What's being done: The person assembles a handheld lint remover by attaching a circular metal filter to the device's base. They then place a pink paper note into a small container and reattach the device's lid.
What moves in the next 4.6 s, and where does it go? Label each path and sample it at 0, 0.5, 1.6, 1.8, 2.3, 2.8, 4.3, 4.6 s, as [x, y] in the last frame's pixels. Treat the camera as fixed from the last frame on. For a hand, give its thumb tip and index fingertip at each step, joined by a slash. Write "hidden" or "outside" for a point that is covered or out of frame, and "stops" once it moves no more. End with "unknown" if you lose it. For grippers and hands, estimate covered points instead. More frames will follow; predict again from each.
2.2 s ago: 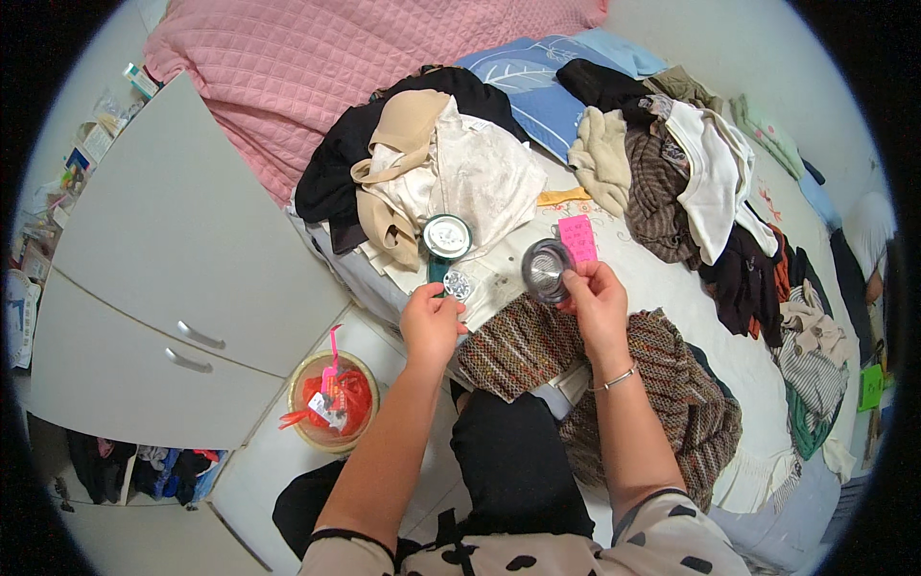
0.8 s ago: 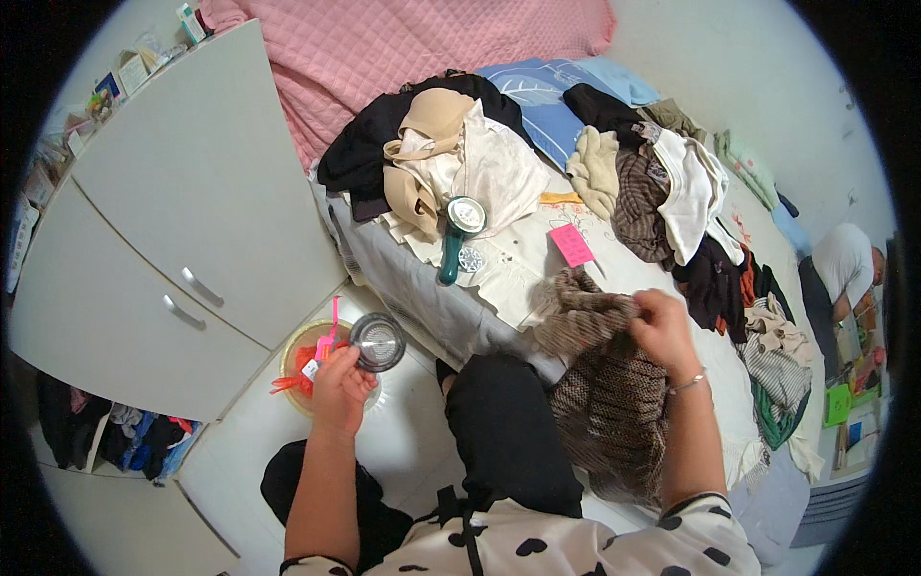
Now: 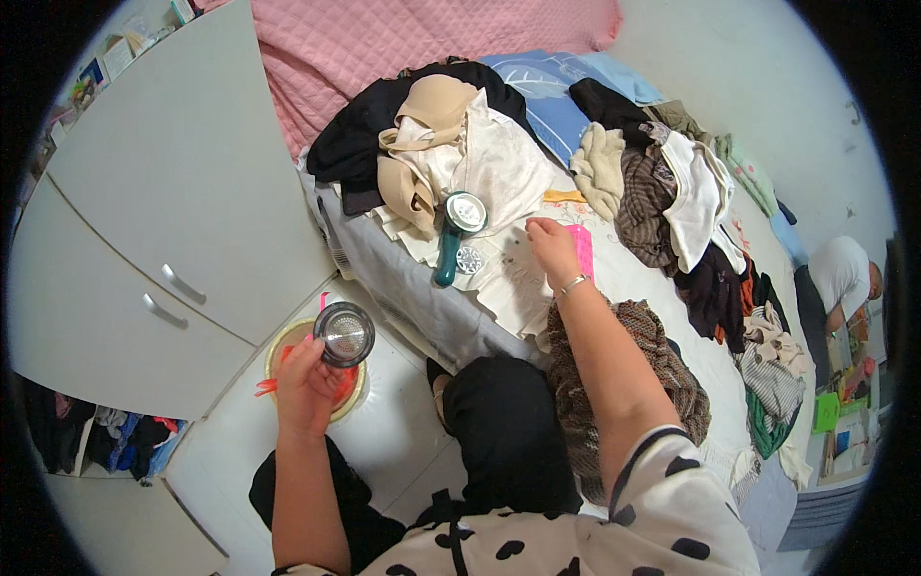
round metal mesh cover: [344, 334] [337, 338] [339, 336] [336, 337] [336, 338] [328, 334] [244, 326] [237, 327]
left hand: [314, 344]/[322, 343] [308, 344]/[315, 344] [310, 344]/[318, 341] [309, 343]/[317, 343] [309, 343]/[317, 345] [300, 344]/[310, 344] [223, 349]/[233, 344] [218, 350]/[227, 350]
right hand: [523, 229]/[519, 229] [508, 254]/[509, 253] [511, 248]/[515, 248] [505, 253]/[509, 253] [502, 256]/[507, 257] [500, 259]/[507, 260] [310, 365]/[310, 365] [311, 369]/[310, 366]

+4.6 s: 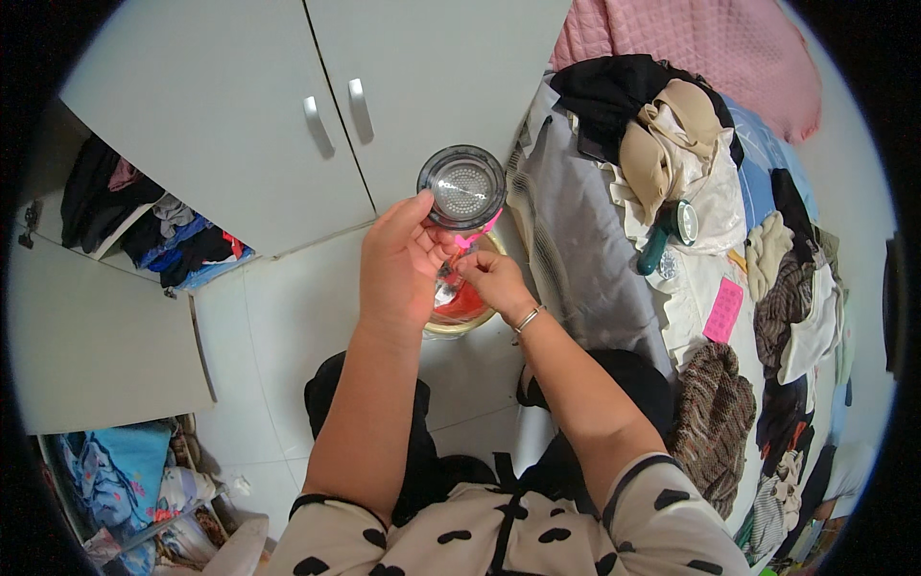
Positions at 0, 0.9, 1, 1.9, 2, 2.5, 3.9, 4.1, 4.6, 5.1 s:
round metal mesh cover: [462, 187] [482, 217] [481, 231] [482, 237] [481, 235] [436, 204] [446, 240] [434, 247] [430, 253] [439, 234]
pink paper note: [724, 310] [726, 308] [726, 308] [731, 309] [765, 313] [515, 237] [474, 269] [470, 270] [477, 272] [483, 268]
left hand: [420, 197]/[429, 203] [444, 200]/[452, 206] [456, 204]/[475, 205] [442, 203]/[497, 199] [444, 204]/[496, 197] [387, 175]/[442, 163] [427, 203]/[450, 207] [417, 204]/[435, 219] [425, 204]/[434, 224] [431, 196]/[443, 214]
right hand: [458, 270]/[458, 267] [709, 265]/[724, 253] [727, 295]/[744, 294] [721, 307]/[725, 319] [752, 303]/[750, 303] [526, 224]/[504, 240] [472, 272]/[465, 274] [468, 276]/[462, 278] [474, 273]/[465, 276] [484, 261]/[472, 266]

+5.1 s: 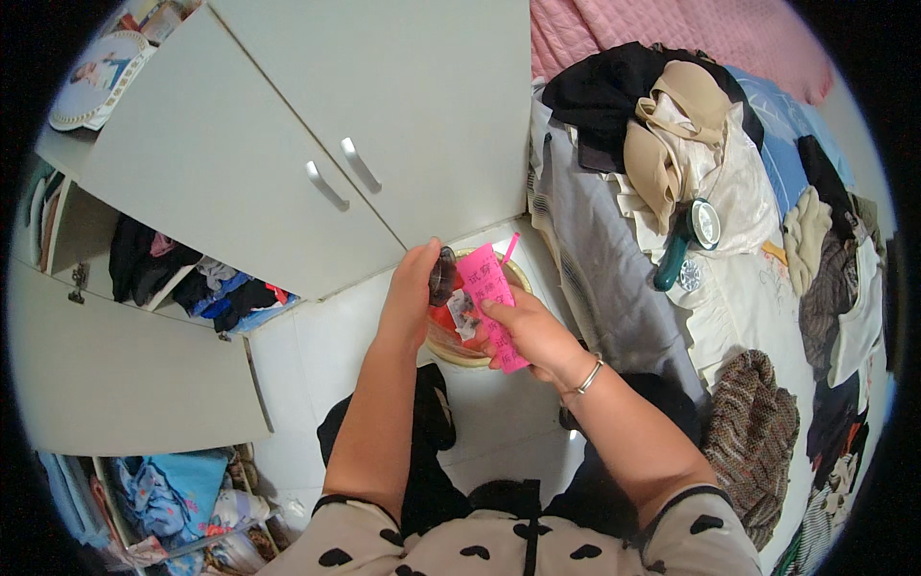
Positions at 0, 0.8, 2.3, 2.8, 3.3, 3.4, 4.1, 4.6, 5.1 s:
round metal mesh cover: [443, 276] [457, 260] [419, 272] [437, 283] [450, 287] [451, 284] [453, 280] [440, 280] [447, 276]
pink paper note: [492, 304] [501, 308] [470, 301] [472, 319] [453, 317] [457, 311] [486, 315] stops
left hand: [429, 241]/[447, 255] [468, 266]/[457, 239] [387, 238]/[439, 238] [415, 240]/[464, 255] [427, 248]/[477, 261] [426, 249]/[475, 259] [444, 252]/[450, 253] [412, 242]/[461, 249] [436, 248]/[456, 251]
right hand: [484, 300]/[476, 305] [493, 293]/[477, 303] [489, 325]/[494, 308] [505, 336]/[504, 315] [476, 339]/[479, 331] [467, 334]/[472, 330] [474, 308]/[466, 312] stops

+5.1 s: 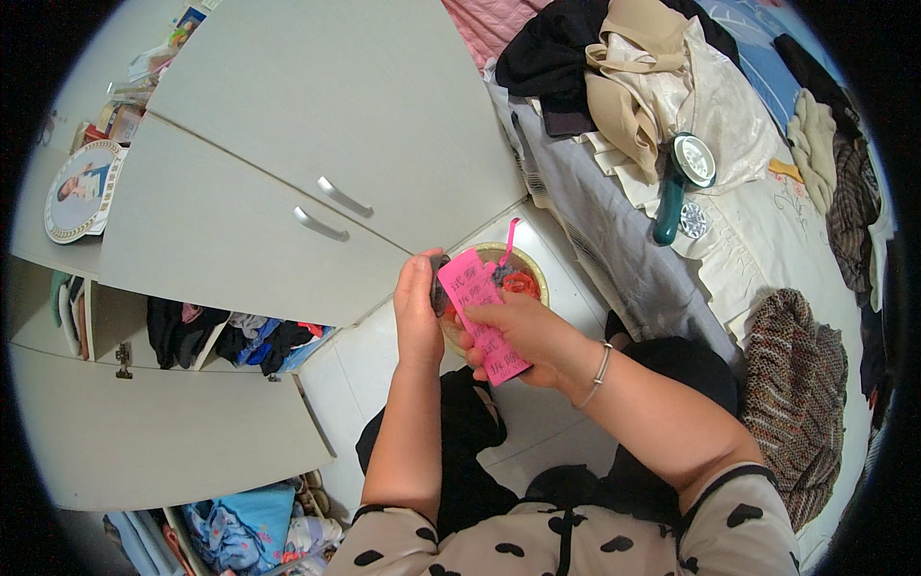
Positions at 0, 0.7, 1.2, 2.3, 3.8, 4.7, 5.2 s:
round metal mesh cover: [439, 282] [437, 284] [435, 278] [413, 283] [420, 277] [420, 284] [408, 277]
pink paper note: [482, 315] [483, 318] [499, 303] [484, 282] [456, 308] [476, 262] [793, 163]
left hand: [420, 259]/[444, 256] [416, 260]/[439, 253] [437, 268]/[438, 253] [372, 263]/[426, 245] [380, 252]/[434, 243] [383, 258]/[419, 254] [372, 248]/[424, 238]
right hand: [467, 308]/[461, 316] [468, 307]/[460, 316] [484, 289]/[471, 299] [478, 291]/[480, 296] [469, 328]/[478, 315] [481, 291]/[496, 281] [779, 180]/[783, 163]

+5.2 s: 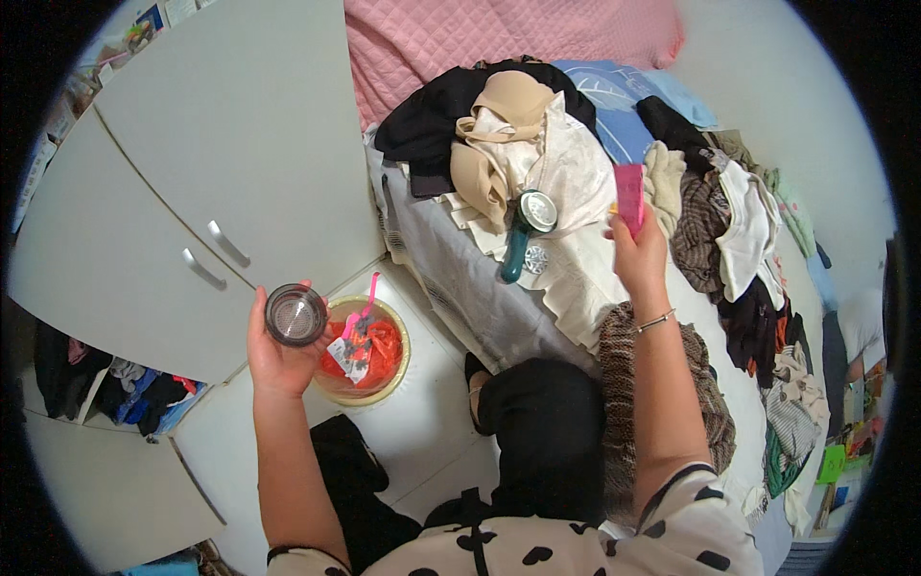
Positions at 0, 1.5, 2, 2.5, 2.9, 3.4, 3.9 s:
round metal mesh cover: [295, 314] [421, 338] [553, 267] stops
green lint remover body: [530, 225] [530, 225] [530, 225] [520, 220] [517, 227] [395, 306] [323, 301]
small white blade wheel: [535, 259] [584, 261] [605, 254] [613, 250] [622, 255] [541, 256] [363, 302]
pink paper note: [629, 202] [641, 274] stops
left hand: [260, 290]/[305, 283] [389, 311]/[418, 315] [525, 252]/[525, 251] [509, 246]/[493, 235] [512, 249]/[502, 245] [433, 318]/[421, 303] [356, 306]/[347, 292]
right hand: [616, 217]/[621, 204] [562, 269]/[579, 258] [584, 260]/[586, 254] [593, 256]/[592, 247] [620, 256]/[585, 252] [548, 241]/[507, 270] [396, 272]/[359, 310]

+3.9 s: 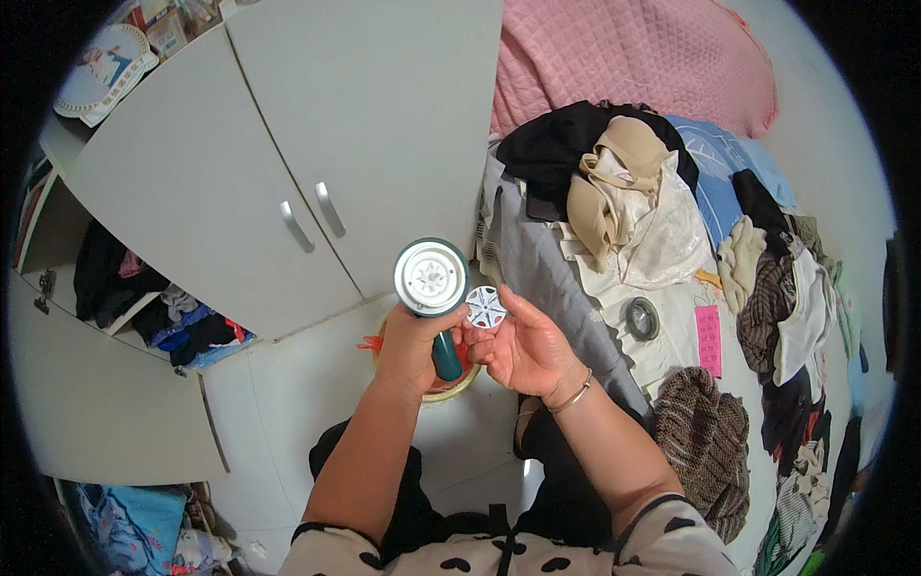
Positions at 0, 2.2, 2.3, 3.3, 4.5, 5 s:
green lint remover body: [435, 294] [453, 307] [459, 307] [480, 314] stops
small white blade wheel: [485, 307] [487, 306] [490, 304] [508, 281] stops
left hand: [465, 307]/[457, 291] [462, 317]/[469, 307] [468, 321]/[476, 309] [492, 327]/[497, 319] [498, 323]/[496, 314] [500, 322]/[497, 312]
right hand: [509, 285]/[467, 312] [482, 329]/[490, 291] [485, 325]/[494, 289] [506, 297]/[511, 271] [519, 286]/[512, 269] [518, 290]/[511, 269]

